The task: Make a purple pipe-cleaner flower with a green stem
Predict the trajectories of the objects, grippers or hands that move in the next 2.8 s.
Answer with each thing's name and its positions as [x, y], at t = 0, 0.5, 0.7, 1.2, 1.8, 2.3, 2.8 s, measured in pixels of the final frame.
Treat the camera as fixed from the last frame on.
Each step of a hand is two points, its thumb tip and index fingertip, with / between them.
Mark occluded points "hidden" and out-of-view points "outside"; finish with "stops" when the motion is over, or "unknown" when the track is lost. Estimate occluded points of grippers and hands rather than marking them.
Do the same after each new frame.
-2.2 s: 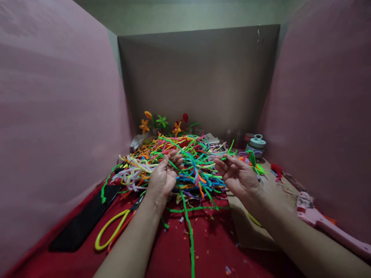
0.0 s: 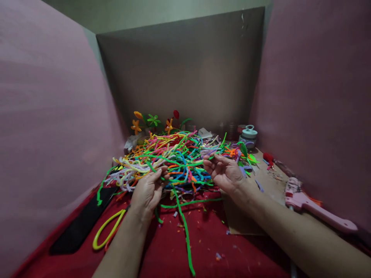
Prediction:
green pipe cleaner: [177, 178] [175, 181] [182, 171] [178, 169] [173, 173] [171, 172] [139, 165]
green pipe cleaner: hidden hidden hidden hidden [196, 147] [209, 140] [182, 178]
left hand: [162, 171]/[164, 167] [166, 183]/[164, 193] [175, 163]/[179, 166] [184, 154]/[183, 148] [180, 158]/[179, 153] [171, 152]/[174, 148] [140, 151]/[141, 147]
right hand: [215, 156]/[216, 155] [215, 156]/[216, 154] [210, 160]/[211, 159] [196, 151]/[194, 152] [212, 135]/[213, 139] [234, 133]/[239, 138] [202, 170]/[208, 171]

